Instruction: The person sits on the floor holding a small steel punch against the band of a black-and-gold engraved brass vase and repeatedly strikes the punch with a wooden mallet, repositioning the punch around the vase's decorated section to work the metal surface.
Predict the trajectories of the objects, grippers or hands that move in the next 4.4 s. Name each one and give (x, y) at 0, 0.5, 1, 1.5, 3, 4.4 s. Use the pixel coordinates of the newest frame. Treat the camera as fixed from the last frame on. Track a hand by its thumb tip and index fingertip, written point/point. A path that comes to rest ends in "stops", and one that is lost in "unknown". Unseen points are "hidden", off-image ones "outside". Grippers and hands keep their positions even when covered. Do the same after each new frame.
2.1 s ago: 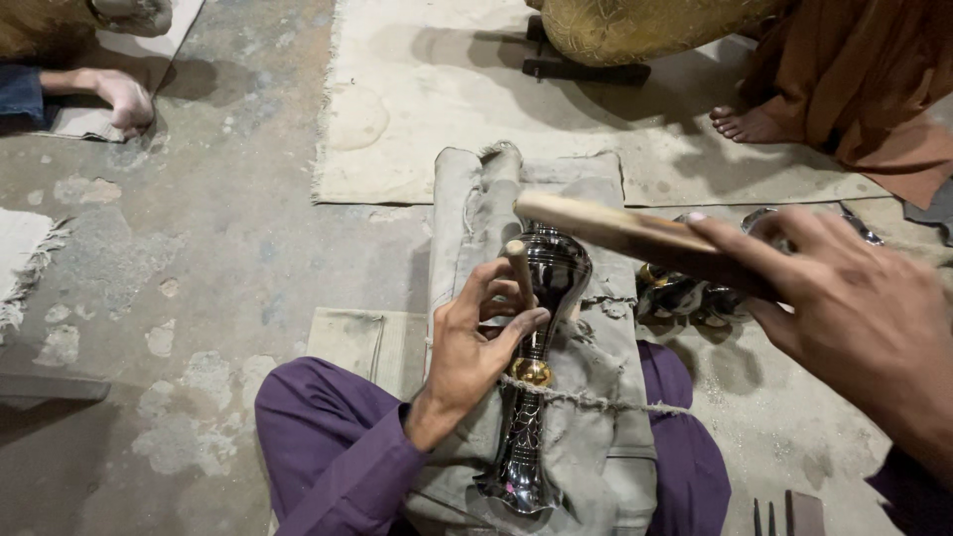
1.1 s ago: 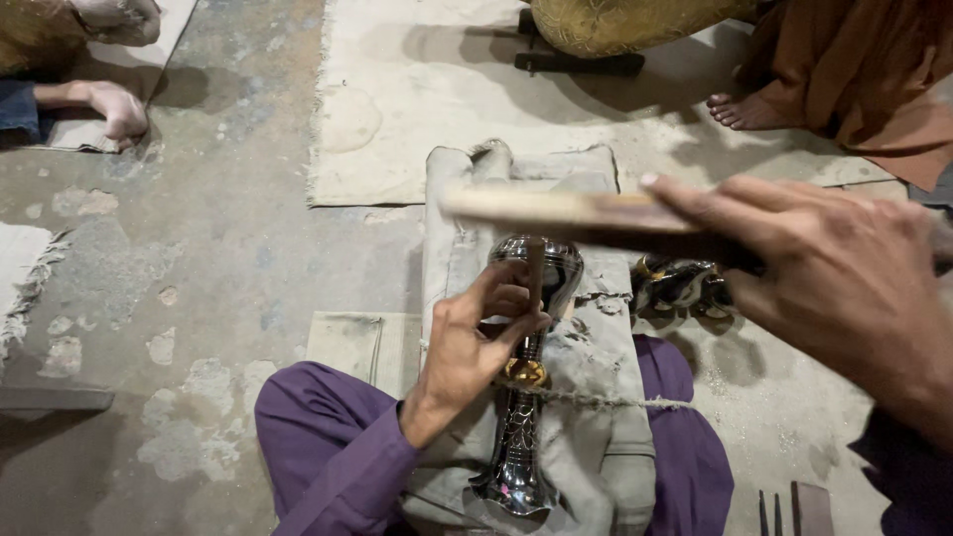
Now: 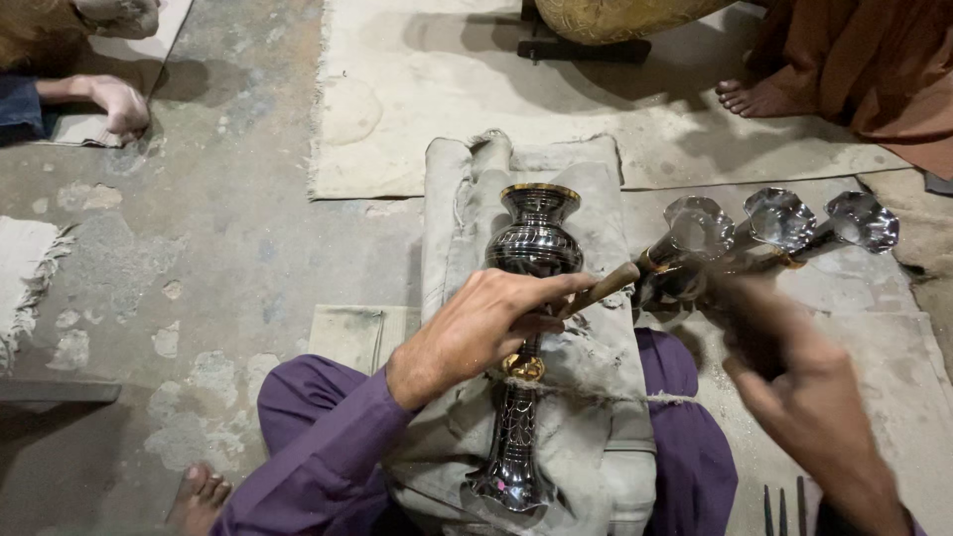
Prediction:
wooden mallet stick: (737, 305) (772, 281) (663, 301) (700, 328) (620, 145) (764, 344)
small steel punch: (596, 292) (594, 289) (598, 306) (601, 312) (495, 270) (605, 316)
left hand: (553, 331)/(593, 271) (557, 332)/(596, 274) (561, 335)/(603, 288) (557, 339)/(603, 294) (500, 318)/(498, 254) (557, 333)/(602, 300)
right hand: (727, 361)/(735, 282) (735, 368)/(753, 324) (698, 376)/(703, 302) (720, 389)/(738, 317) (598, 213)/(612, 144) (740, 366)/(790, 332)

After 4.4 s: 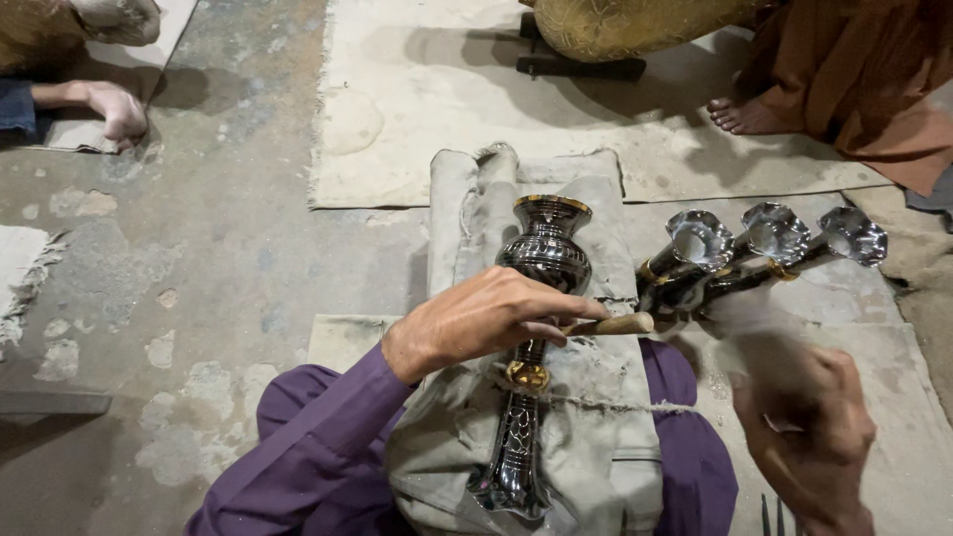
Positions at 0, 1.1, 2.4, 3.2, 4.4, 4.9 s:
wooden mallet stick: (762, 354) (688, 290) (570, 227) (656, 210) (742, 300) (685, 320)
small steel punch: (608, 326) (579, 290) (512, 283) (562, 279) (603, 313) (604, 317)
left hand: (560, 344)/(605, 311) (540, 324)/(577, 279) (535, 313)/(514, 274) (544, 318)/(555, 266) (562, 345)/(595, 293) (564, 347)/(600, 300)
right hand: (739, 376)/(787, 342) (777, 342)/(769, 286) (710, 241)/(656, 191) (733, 275)/(720, 189) (729, 386)/(748, 320) (715, 399)/(734, 339)

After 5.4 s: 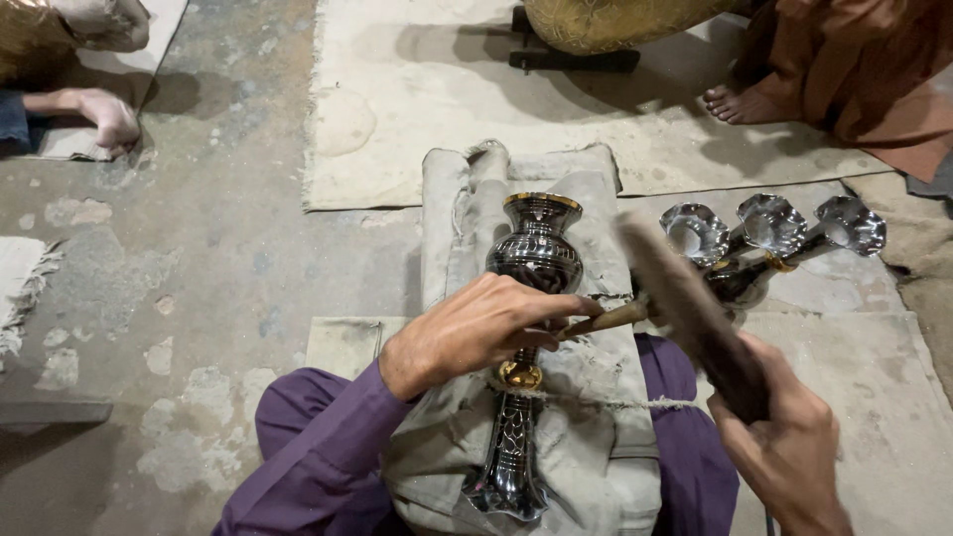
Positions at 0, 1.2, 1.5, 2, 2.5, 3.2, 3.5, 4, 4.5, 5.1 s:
wooden mallet stick: (695, 316) (690, 335) (739, 358) (647, 181) (583, 148) (739, 328) (689, 309) (671, 340) (721, 329) (749, 268)
small steel punch: (605, 320) (583, 318) (585, 333) (507, 370) (545, 433) (577, 289) (603, 320) (605, 329) (603, 323) (585, 296)
left hand: (557, 346)/(598, 306) (546, 342)/(591, 307) (542, 350)/(585, 316) (530, 411)/(524, 378) (561, 484)/(550, 415) (552, 321)/(581, 271) (559, 326)/(608, 303) (559, 331)/(613, 306) (557, 328)/(603, 307) (543, 332)/(580, 278)
right hand: (719, 399)/(737, 337) (737, 390)/(748, 329) (742, 390)/(794, 335) (628, 271)/(649, 207) (554, 214)/(574, 150) (612, 413)/(626, 400) (658, 400)/(682, 356) (671, 415)/(697, 376) (681, 403)/(701, 378) (744, 363)/(763, 294)

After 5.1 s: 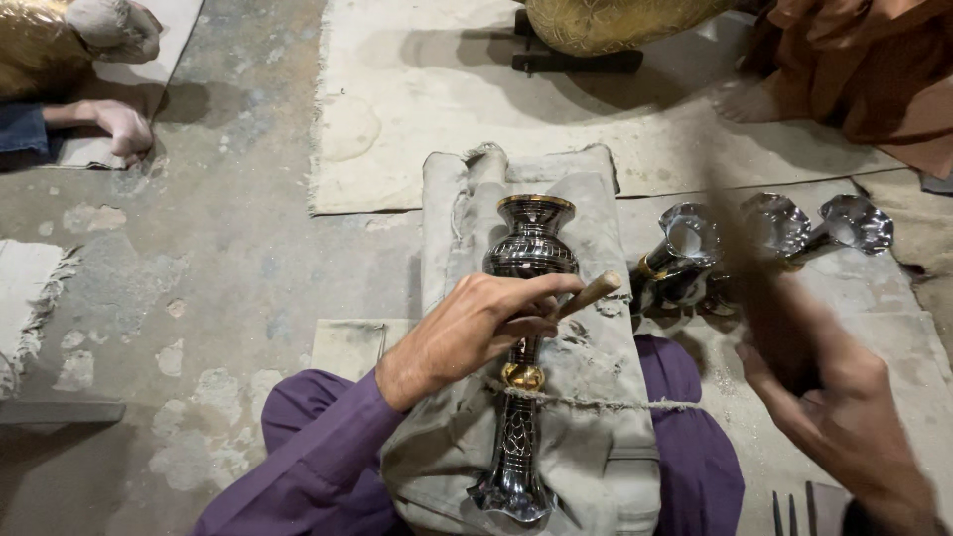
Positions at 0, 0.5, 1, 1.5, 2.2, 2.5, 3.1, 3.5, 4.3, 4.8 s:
wooden mallet stick: (752, 268) (647, 264) (634, 248) (546, 240) (603, 241) (658, 235) (678, 301) (706, 323) (682, 330) (684, 328)
small steel punch: (585, 298) (562, 290) (520, 290) (513, 289) (545, 284) (569, 280) (600, 312) (608, 318) (603, 329) (607, 337)
left hand: (543, 333)/(580, 280) (537, 322)/(557, 270) (538, 318)/(519, 268) (535, 321)/(510, 271) (523, 323)/(543, 267) (539, 322)/(562, 267) (557, 342)/(593, 295) (557, 345)/(602, 301) (558, 348)/(602, 312) (550, 332)/(606, 314)
right hand: (749, 365)/(766, 295) (744, 330)/(734, 255) (728, 313)/(702, 233) (680, 277)/(640, 195) (700, 284)/(683, 217) (716, 315)/(716, 241) (704, 381)/(719, 323) (693, 402)/(708, 347) (707, 410)/(717, 361) (701, 416)/(718, 360)

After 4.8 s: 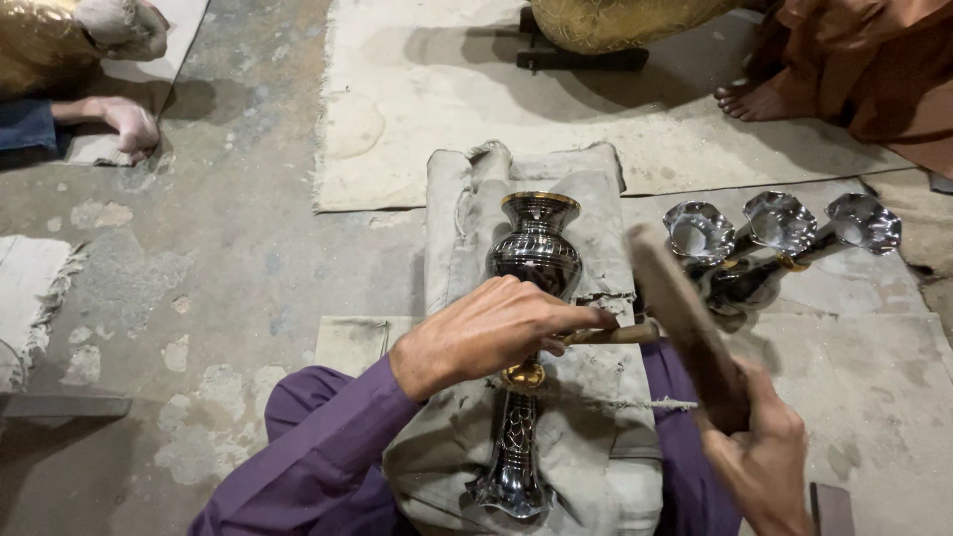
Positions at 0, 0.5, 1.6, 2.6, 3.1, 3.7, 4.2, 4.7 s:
wooden mallet stick: (688, 328) (639, 116) (796, 325) (708, 348) (740, 317) (719, 291) (724, 202) (648, 239)
small steel punch: (610, 335) (537, 433) (588, 292) (611, 334) (597, 305) (592, 301) (564, 279) (526, 280)
left hand: (553, 329)/(609, 312) (559, 484)/(549, 421) (558, 321)/(595, 279) (553, 317)/(613, 312) (562, 333)/(602, 289) (554, 333)/(595, 283) (541, 322)/(559, 269) (543, 315)/(527, 262)
right hand: (705, 415)/(722, 359) (611, 224)/(626, 172) (654, 395)/(675, 380) (729, 393)/(759, 355) (736, 391)/(774, 339) (780, 364)/(795, 281) (777, 318)/(765, 226) (749, 292)/(712, 216)

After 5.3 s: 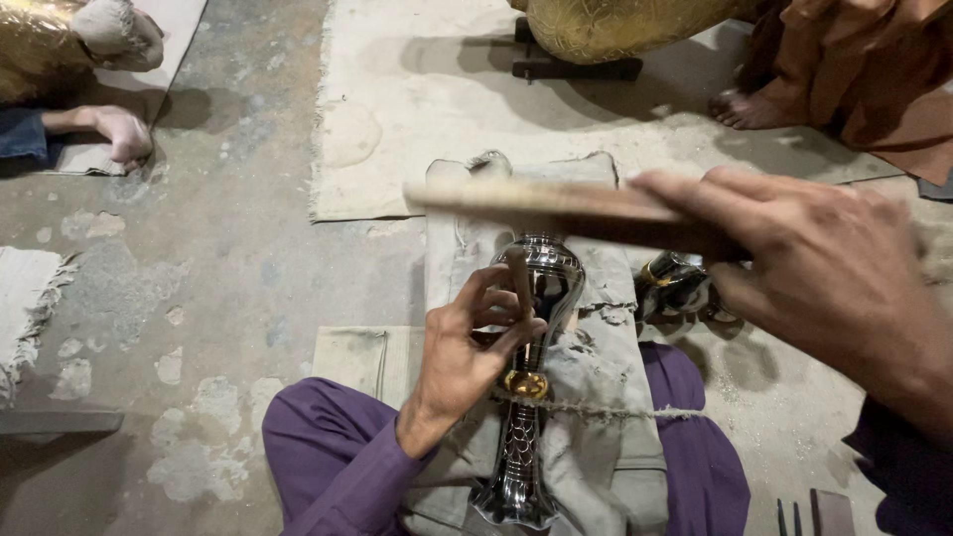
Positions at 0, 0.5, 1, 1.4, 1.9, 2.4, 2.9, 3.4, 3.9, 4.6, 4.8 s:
wooden mallet stick: (588, 213) (668, 178) (689, 213) (733, 303) (801, 323) (785, 343) (710, 359) (644, 137) (569, 118) (750, 317) (752, 318)
small steel punch: (523, 286) (547, 287) (574, 291) (602, 312) (613, 338) (617, 346) (598, 344) (516, 421) (514, 427) (602, 313) (614, 330)
left hand: (540, 323)/(525, 272) (544, 331)/(542, 270) (542, 337)/(566, 277) (560, 349)/(598, 296) (564, 363)/(612, 326) (563, 357)/(615, 329) (547, 354)/(593, 327) (547, 467)/(533, 412) (542, 469)/(530, 417) (560, 336)/(603, 298) (566, 347)/(617, 317)
right hand: (714, 255)/(669, 181) (742, 283)/(729, 194) (736, 317)/(731, 245) (726, 365)/(742, 316) (724, 405)/(740, 360) (731, 398)/(745, 352) (725, 387)/(745, 361) (617, 241)/(624, 190) (555, 221)/(576, 153) (666, 408)/(672, 391) (711, 397)/(760, 349)

